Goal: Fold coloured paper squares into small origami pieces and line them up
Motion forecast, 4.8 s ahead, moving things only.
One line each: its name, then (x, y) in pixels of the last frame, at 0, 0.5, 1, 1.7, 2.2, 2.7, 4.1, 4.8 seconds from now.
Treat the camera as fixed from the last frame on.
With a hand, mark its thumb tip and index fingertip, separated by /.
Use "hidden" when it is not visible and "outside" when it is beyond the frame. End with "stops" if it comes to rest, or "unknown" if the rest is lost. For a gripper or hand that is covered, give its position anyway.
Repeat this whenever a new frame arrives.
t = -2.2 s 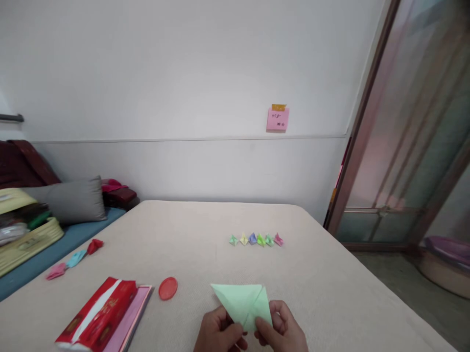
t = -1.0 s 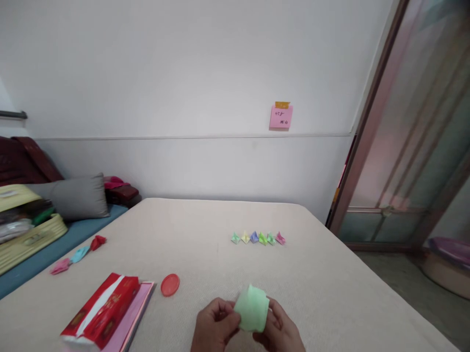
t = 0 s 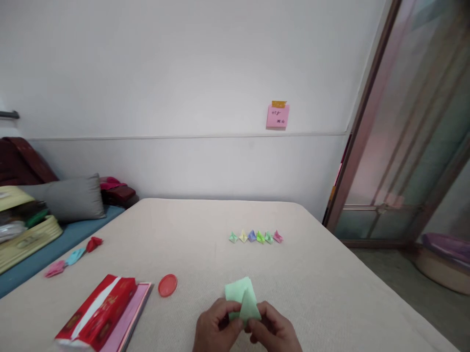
light green origami paper: (243, 300) (246, 303) (247, 304) (242, 306) (248, 322) (251, 324) (246, 315) (250, 313)
left hand: (240, 318)/(246, 312) (241, 323)/(246, 305) (236, 325)/(245, 310) (234, 320)/(235, 312) (235, 308)/(240, 308) (231, 338)/(238, 300) (247, 323)/(252, 325) (238, 332)/(235, 292)
right hand: (248, 319)/(250, 321) (252, 309)/(261, 321) (253, 309)/(262, 309) (257, 326)/(249, 302) (257, 309)/(254, 316) (255, 312)/(253, 318) (251, 320)/(247, 305) (253, 317)/(253, 301)

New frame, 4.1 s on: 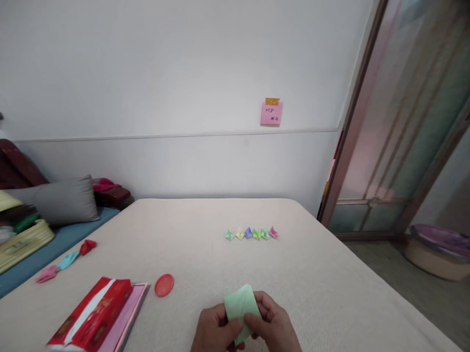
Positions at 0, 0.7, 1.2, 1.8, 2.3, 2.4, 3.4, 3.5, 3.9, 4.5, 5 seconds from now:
light green origami paper: (242, 310) (246, 308) (245, 309) (248, 309) (248, 311) (247, 311) (240, 321) (240, 320) (241, 314) (241, 312) (239, 311)
left hand: (243, 318)/(248, 320) (234, 327)/(231, 288) (233, 322)/(239, 324) (234, 320)/(244, 315) (234, 319)/(244, 326) (232, 316)/(243, 324) (239, 317)/(242, 313) (238, 317)/(241, 311) (231, 316)/(232, 319) (231, 307)/(228, 320) (232, 311)/(232, 305)
right hand: (246, 315)/(243, 300) (249, 312)/(249, 296) (246, 314)/(247, 296) (251, 313)/(250, 289) (250, 311)/(252, 283) (250, 311)/(251, 286) (246, 321)/(242, 318) (246, 319)/(243, 317) (254, 329)/(245, 326) (252, 326)/(244, 308) (251, 318)/(244, 310)

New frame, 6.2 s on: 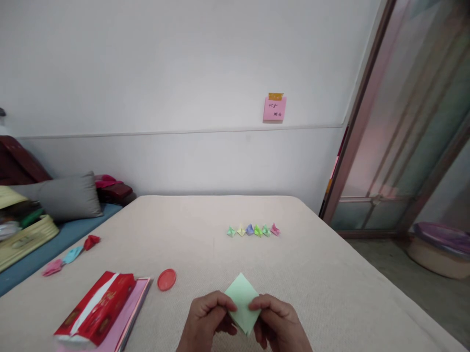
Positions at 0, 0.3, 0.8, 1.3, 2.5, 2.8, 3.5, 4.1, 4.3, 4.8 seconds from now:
light green origami paper: (243, 303) (242, 306) (245, 310) (246, 313) (245, 301) (245, 298) (246, 303) (244, 306) (244, 307) (249, 322)
left hand: (229, 305)/(235, 312) (230, 299)/(235, 299) (237, 305)/(242, 303) (239, 312)/(245, 308) (235, 324)/(231, 281) (250, 330)/(248, 305) (248, 331)/(246, 293) (245, 314)/(240, 316) (247, 314)/(244, 315) (243, 317)/(249, 315)
right hand: (256, 307)/(251, 308) (253, 305)/(245, 299) (250, 306)/(244, 304) (248, 308)/(244, 312) (248, 320)/(244, 325) (246, 320)/(245, 327) (247, 315)/(244, 312) (245, 313)/(251, 323) (244, 310)/(252, 323) (247, 314)/(249, 320)

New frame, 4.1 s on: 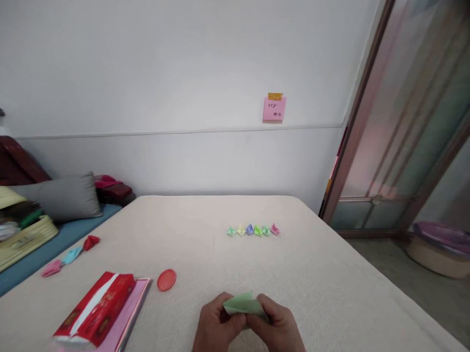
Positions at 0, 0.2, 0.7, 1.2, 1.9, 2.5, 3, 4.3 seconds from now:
light green origami paper: (245, 306) (244, 307) (250, 323) (248, 306) (246, 310) (240, 308) (241, 308) (257, 312)
left hand: (246, 314)/(241, 317) (247, 314)/(244, 315) (243, 317)/(249, 315) (243, 309)/(249, 315) (234, 292)/(236, 318) (231, 290)/(229, 317) (239, 300)/(241, 316) (251, 328)/(244, 295)
right hand: (245, 313)/(252, 323) (245, 310)/(252, 323) (247, 314)/(250, 321) (248, 312)/(253, 322) (248, 320)/(245, 319) (243, 313)/(244, 320) (244, 313)/(243, 316) (257, 305)/(257, 309)

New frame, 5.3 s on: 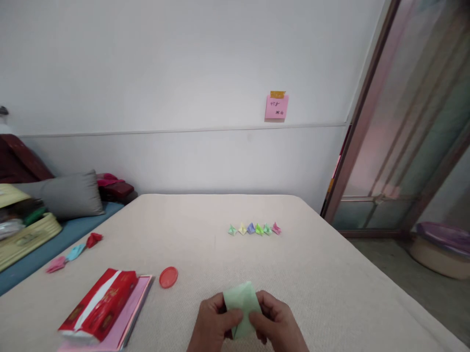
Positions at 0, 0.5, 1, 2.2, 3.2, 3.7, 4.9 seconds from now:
light green origami paper: (243, 306) (241, 311) (234, 312) (237, 317) (240, 328) (239, 326) (237, 297)
right hand: (251, 314)/(248, 313) (248, 314)/(239, 308) (246, 322)/(234, 308) (242, 311)/(244, 327) (244, 319)/(252, 340) (242, 318)/(252, 337) (251, 304)/(259, 322)

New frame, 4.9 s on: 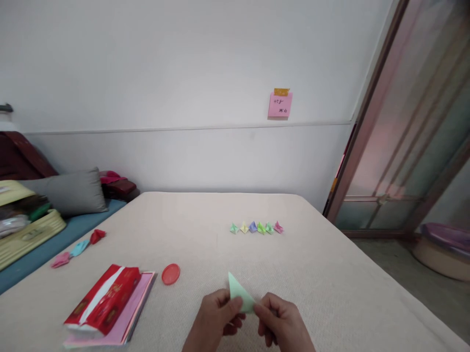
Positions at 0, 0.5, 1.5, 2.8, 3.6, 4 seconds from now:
light green origami paper: (239, 295) (245, 297) (255, 319) (249, 309) (248, 328) (256, 316)
left hand: (240, 296)/(242, 309) (241, 307)/(245, 321) (250, 307)/(251, 307) (245, 312)/(244, 297) (246, 302)/(241, 315) (254, 311)/(251, 323)
right hand: (254, 302)/(261, 320) (259, 302)/(255, 303) (263, 329)/(260, 329) (254, 309)/(254, 308) (251, 307)/(257, 323) (257, 296)/(262, 316)

